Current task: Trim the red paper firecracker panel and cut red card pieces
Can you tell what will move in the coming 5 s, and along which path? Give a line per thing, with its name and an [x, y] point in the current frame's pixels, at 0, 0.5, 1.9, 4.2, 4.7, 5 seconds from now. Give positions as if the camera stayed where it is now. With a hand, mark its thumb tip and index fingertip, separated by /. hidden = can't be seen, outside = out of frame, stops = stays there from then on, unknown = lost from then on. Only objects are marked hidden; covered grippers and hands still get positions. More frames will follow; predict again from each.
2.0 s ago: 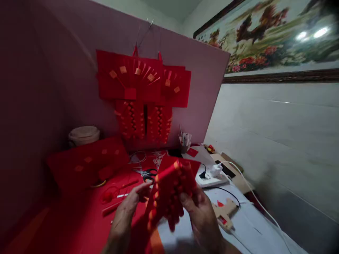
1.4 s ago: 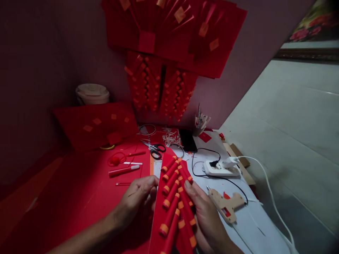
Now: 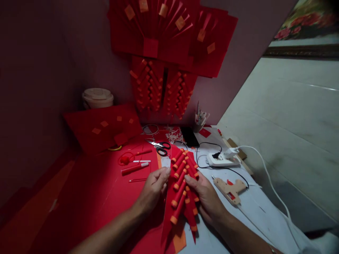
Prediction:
red paper firecracker panel: [182, 189] [184, 180] [173, 167] [172, 169] [173, 170] [172, 166]
beige hot glue gun: [230, 189] [230, 189] [226, 188] hidden [214, 139] [214, 139]
left hand: [173, 171]/[169, 187] [185, 180]/[184, 177] [172, 165]/[169, 164] [172, 165]/[172, 166] [173, 167]/[173, 163] [171, 167]/[173, 162]
right hand: [186, 176]/[184, 169] [190, 172]/[187, 166] [240, 190]/[230, 187] unknown

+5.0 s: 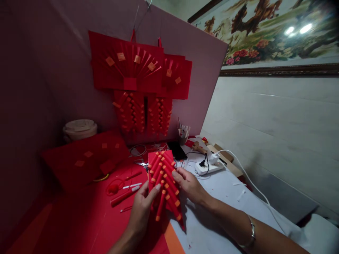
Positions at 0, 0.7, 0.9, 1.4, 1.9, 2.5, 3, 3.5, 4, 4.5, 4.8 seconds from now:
red paper firecracker panel: [164, 183] [166, 189] [166, 187] [160, 185] [158, 183] [132, 165] [131, 171] [134, 172] [134, 173] [127, 170] [127, 169]
black-handled scissors: [145, 166] [145, 166] [145, 166] [145, 166] [145, 166] [145, 166] [145, 166] [148, 168] [166, 176] [177, 189] [176, 188]
left hand: [162, 184]/[164, 179] [162, 183]/[163, 183] [162, 182]/[161, 185] [160, 177]/[154, 180] [156, 177]/[153, 178] [131, 160]/[130, 159] [127, 166]/[128, 162] [131, 167]/[131, 163] [131, 167]/[133, 163] [122, 166]/[125, 162] [121, 167]/[123, 162]
right hand: [172, 174]/[171, 179] [172, 184]/[170, 183] [171, 185]/[169, 181] [169, 198]/[166, 187] [169, 207]/[164, 189] [177, 181]/[171, 182] [156, 176]/[153, 173] [148, 172]/[148, 166] [164, 174]/[162, 167] [179, 204]/[170, 190] [181, 208]/[168, 194]

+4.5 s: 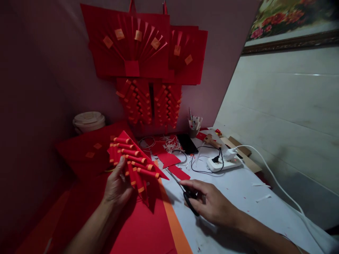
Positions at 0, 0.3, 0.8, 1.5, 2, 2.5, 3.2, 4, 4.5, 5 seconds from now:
right hand: [187, 202]/[177, 186] [189, 207]/[176, 191] [191, 209]/[175, 194] [190, 206]/[175, 193] [189, 206]/[177, 184] [191, 205]/[177, 184] [194, 209]/[178, 192] stops

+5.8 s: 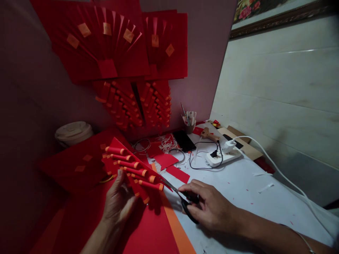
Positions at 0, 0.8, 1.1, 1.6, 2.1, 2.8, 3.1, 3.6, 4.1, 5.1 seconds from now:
red paper firecracker panel: [131, 170] [131, 170] [130, 169] [132, 170] [132, 170] [131, 169] [133, 170] [134, 172] [143, 182] [165, 201]
black-handled scissors: [181, 197] [182, 196] [181, 195] [181, 194] [180, 195] [181, 195] [182, 192] [182, 199] [183, 191] [182, 185]
left hand: [126, 173]/[128, 163] [126, 173]/[127, 165] [125, 174]/[125, 165] [126, 174]/[126, 163] [126, 173]/[125, 165] [125, 173]/[128, 164] [126, 173]/[128, 166] [127, 174]/[129, 167] [136, 175]/[138, 170] [165, 182]/[164, 183]
right hand: [191, 209]/[177, 194] [192, 208]/[178, 195] [193, 209]/[178, 193] [191, 209]/[177, 192] [191, 209]/[177, 193] [191, 207]/[177, 191] [186, 203]/[176, 184] [187, 217]/[176, 196] [186, 203]/[178, 191] [192, 197]/[182, 181]

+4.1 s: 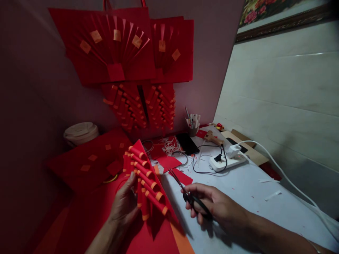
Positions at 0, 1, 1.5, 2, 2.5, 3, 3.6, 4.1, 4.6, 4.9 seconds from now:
red paper firecracker panel: [147, 183] [169, 204] stops
black-handled scissors: [187, 195] [186, 189] [184, 192] [184, 193] [187, 189] [188, 189] [195, 175] [194, 177] stops
thick red pen with pale cap: hidden [126, 199] [126, 199] [126, 199] [126, 199] [126, 199] [126, 199] [126, 199] [147, 210] [145, 213]
left hand: [139, 176]/[141, 171] [169, 184]/[167, 185] [169, 186]/[166, 191] [169, 187]/[166, 194] [161, 182]/[159, 190] [166, 183]/[165, 192] [168, 186]/[167, 200] [213, 245]/[210, 241] [144, 209]/[137, 215] [140, 221]/[135, 229]
right hand: [190, 208]/[181, 194] [195, 202]/[185, 184] [195, 205]/[184, 187] [195, 207]/[184, 190] [199, 200]/[187, 182] [201, 198]/[187, 181] [205, 185]/[198, 168] [206, 186]/[197, 169] [206, 189]/[198, 171] [205, 189]/[197, 171]

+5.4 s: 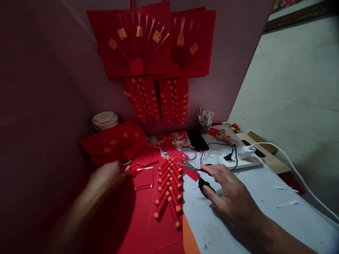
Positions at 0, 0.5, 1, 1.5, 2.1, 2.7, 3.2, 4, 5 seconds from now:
black-handled scissors: [198, 172] [197, 176] [193, 175] [187, 178] [187, 179] [189, 179] [189, 179] [188, 178] [184, 171]
left hand: [130, 170]/[124, 175] [159, 167]/[156, 172] [153, 173]/[155, 171] [152, 176]/[154, 171] [152, 175]/[155, 171] [151, 176]/[153, 172] [151, 176]/[153, 170] [150, 168]/[153, 167] [153, 168]/[153, 170]
right hand: [208, 184]/[201, 167] [206, 188]/[196, 169] [197, 179]/[191, 174] [192, 184]/[185, 177] [189, 186]/[184, 178] [194, 183]/[186, 176] [193, 183]/[187, 178] [191, 182]/[184, 178] [185, 175]/[182, 169]

